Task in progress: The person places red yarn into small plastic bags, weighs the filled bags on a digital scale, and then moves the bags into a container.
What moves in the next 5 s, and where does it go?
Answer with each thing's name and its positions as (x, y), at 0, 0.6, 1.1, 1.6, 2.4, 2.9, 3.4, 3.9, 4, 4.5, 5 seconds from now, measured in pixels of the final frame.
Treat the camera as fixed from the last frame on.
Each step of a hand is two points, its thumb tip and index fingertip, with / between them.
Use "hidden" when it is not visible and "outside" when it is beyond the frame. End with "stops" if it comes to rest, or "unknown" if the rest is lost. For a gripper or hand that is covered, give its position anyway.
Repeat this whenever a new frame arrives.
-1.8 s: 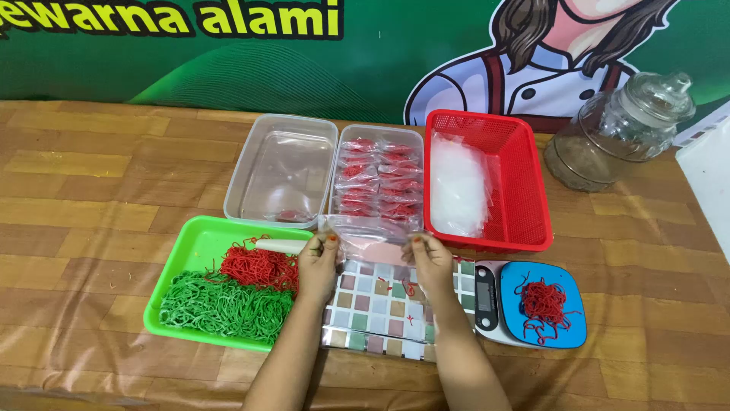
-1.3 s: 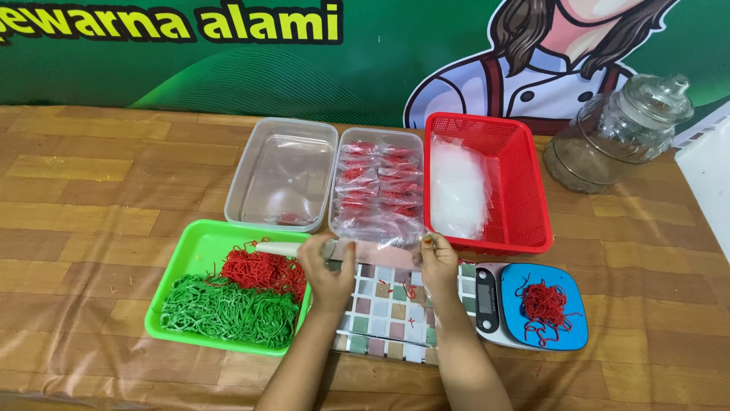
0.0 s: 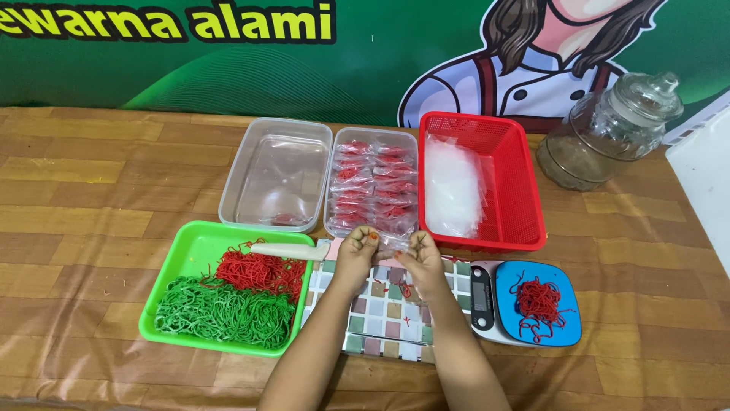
left hand: (376, 234)/(378, 235) (388, 249)/(382, 239) (385, 250)/(390, 248) (378, 237)/(382, 240) (383, 245)/(379, 231) (379, 250)/(388, 238) (386, 254)/(394, 242) (380, 239)/(376, 246) stops
right hand: (399, 254)/(410, 244) (408, 253)/(402, 242) (413, 243)/(415, 234) (387, 268)/(388, 266) (403, 249)/(401, 242) (401, 253)/(396, 231) (403, 252)/(400, 227) (400, 251)/(397, 232) (403, 249)/(403, 233) (518, 305)/(578, 291) (500, 290)/(530, 267)

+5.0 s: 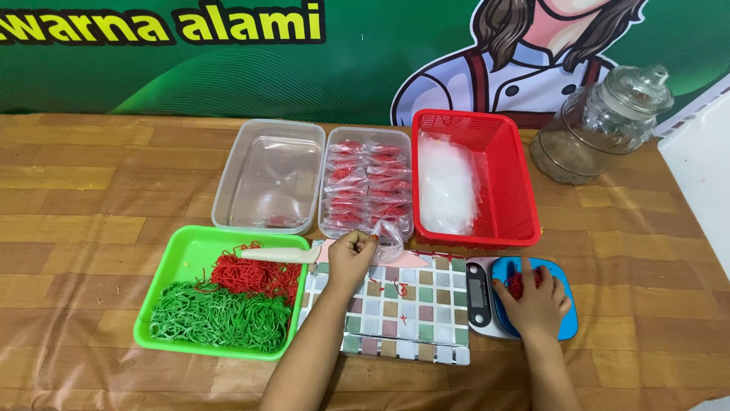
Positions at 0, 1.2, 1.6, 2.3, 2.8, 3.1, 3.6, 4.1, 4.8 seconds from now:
small clear plastic bag: (387, 241) (391, 242) (389, 245) (386, 253) (382, 255) (383, 255) (384, 251) stops
small clump of red yarn: (525, 284) (490, 248) (417, 216) (390, 226) (384, 244) stops
right hand: (495, 285)/(524, 261) (509, 222)/(495, 233) (440, 191)/(427, 203) (390, 223)/(392, 211) (385, 253)/(389, 237) (387, 252)/(391, 240) (399, 266)/(403, 236) (384, 260)/(384, 249) (533, 307)/(548, 311)

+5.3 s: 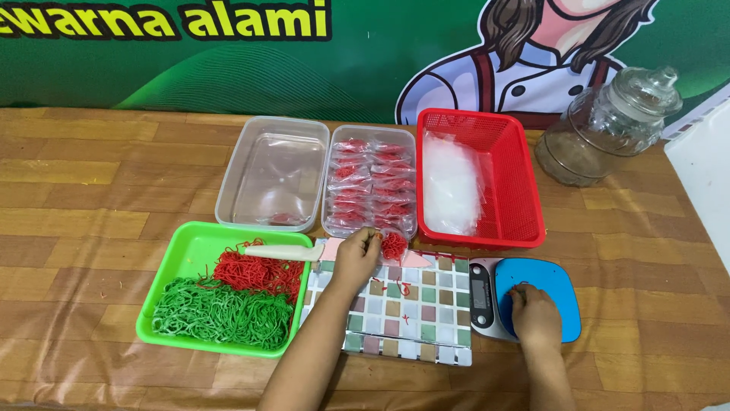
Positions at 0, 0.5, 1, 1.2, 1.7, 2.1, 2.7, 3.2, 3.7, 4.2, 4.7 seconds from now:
small clear plastic bag: (392, 247) (392, 246) (390, 247) (389, 251) (385, 253) (379, 253) (395, 251) (393, 253) (404, 238) (395, 251) (397, 255)
small clump of red yarn: (392, 245) (392, 245) (392, 246) (390, 254) (386, 257) (379, 253) (397, 256) (397, 256) (403, 247) (400, 260) (393, 270)
left hand: (378, 239)/(376, 235) (379, 237)/(376, 234) (375, 235)/(376, 232) (378, 238)/(380, 236) (374, 247)/(373, 231) (368, 241)/(365, 233) (389, 256)/(388, 236) (374, 236)/(377, 233) (388, 249)/(390, 240) (375, 239)/(376, 243) (383, 247)/(386, 246)
right hand: (514, 291)/(520, 287) (486, 271)/(489, 266) (392, 245)/(399, 221) (391, 249)/(393, 231) (398, 250)/(393, 240) (396, 260)/(387, 249) (408, 244)/(408, 238) (389, 261)/(400, 220) (410, 238)/(425, 218) (415, 241)/(416, 246) (417, 241)/(439, 226)

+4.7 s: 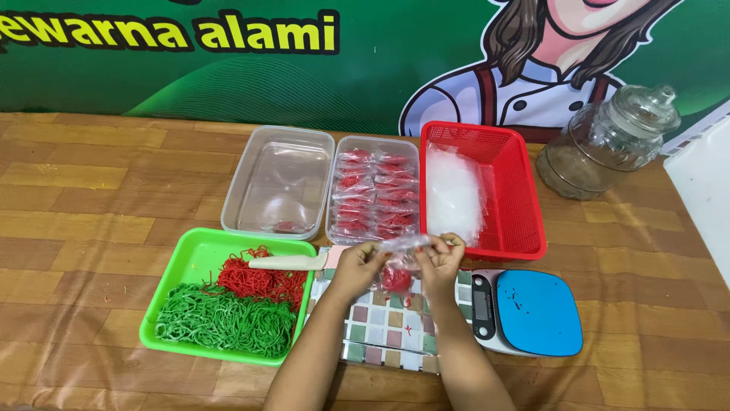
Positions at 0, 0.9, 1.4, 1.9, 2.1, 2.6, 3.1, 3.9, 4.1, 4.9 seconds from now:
small clear plastic bag: (399, 264) (383, 242) (397, 261) (396, 266) (393, 248) (394, 236) (381, 232) (387, 238) stops
small clump of red yarn: (396, 279) (404, 271) (385, 290) (381, 293) (385, 278) (395, 262) (388, 253) (392, 260) (388, 262) (382, 258)
left hand: (386, 256)/(389, 255) (338, 227)/(340, 218) (382, 255)/(387, 262) (379, 259)/(383, 264) (371, 246)/(376, 252) (376, 247)/(359, 214) (367, 241)/(370, 226) (378, 253)/(384, 231) (377, 253)/(383, 233) (370, 248)/(372, 223)
right hand: (420, 250)/(442, 236) (395, 270)/(401, 240) (416, 257)/(425, 230) (432, 246)/(440, 253) (438, 248)/(447, 236) (409, 252)/(437, 225) (399, 262)/(413, 232) (394, 270)/(401, 235) (394, 270)/(403, 233) (393, 269)/(408, 235)

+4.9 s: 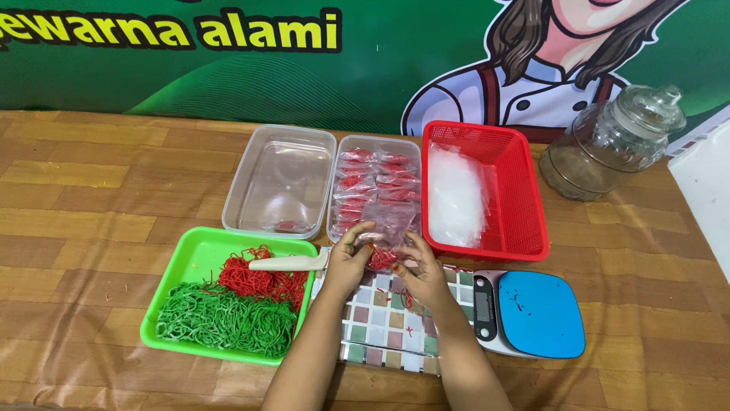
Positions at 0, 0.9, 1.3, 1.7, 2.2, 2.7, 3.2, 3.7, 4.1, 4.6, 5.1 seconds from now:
small clear plastic bag: (388, 236) (393, 247) (395, 248) (395, 248) (393, 262) (395, 262) (395, 241) (398, 250) (389, 257) (304, 199) (294, 212)
small clump of red yarn: (383, 258) (392, 258) (395, 255) (394, 256) (397, 264) (400, 264) (397, 229) (391, 242) (387, 253) (305, 196) hidden
left hand: (372, 247)/(374, 223) (381, 247)/(381, 230) (378, 247)/(381, 236) (379, 247)/(378, 239) (396, 274)/(392, 244) (393, 263)/(394, 246) (388, 269)/(390, 240) (384, 257)/(387, 224) (373, 260)/(385, 236) (294, 211)/(303, 186) (298, 225)/(305, 216)
right hand: (394, 269)/(409, 235) (405, 252)/(411, 248) (410, 250)/(417, 248) (409, 252)/(416, 249) (412, 256)/(416, 252) (415, 253)/(419, 246) (387, 274)/(403, 234) (399, 255)/(400, 243) (391, 268)/(395, 259) (385, 265)/(384, 252) (383, 265)/(381, 253)

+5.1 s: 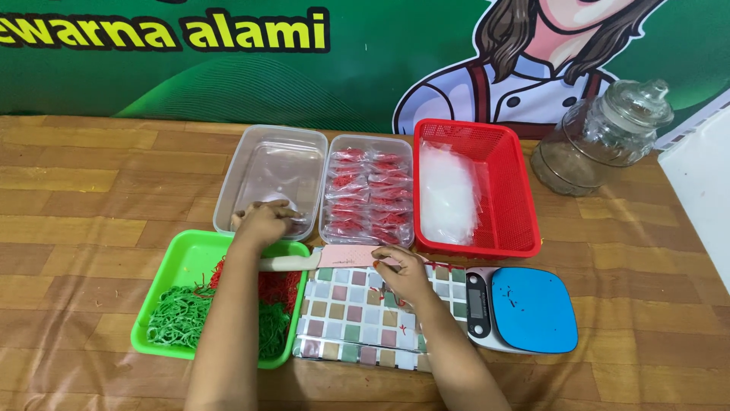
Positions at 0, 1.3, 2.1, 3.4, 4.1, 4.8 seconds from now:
loose bunch of red yarn: (277, 288) (276, 280) (279, 281) (331, 283) (342, 283) (344, 285)
left hand: (291, 227)/(298, 217) (270, 287)/(258, 259) (269, 272)/(273, 260) (303, 291)/(309, 258) (310, 276)/(324, 253) (290, 277)/(306, 242)
right hand: (376, 264)/(375, 253) (368, 276)/(360, 269) (369, 276)/(360, 270) (371, 276)/(365, 270) (361, 289)/(358, 272) (373, 266)/(367, 250)

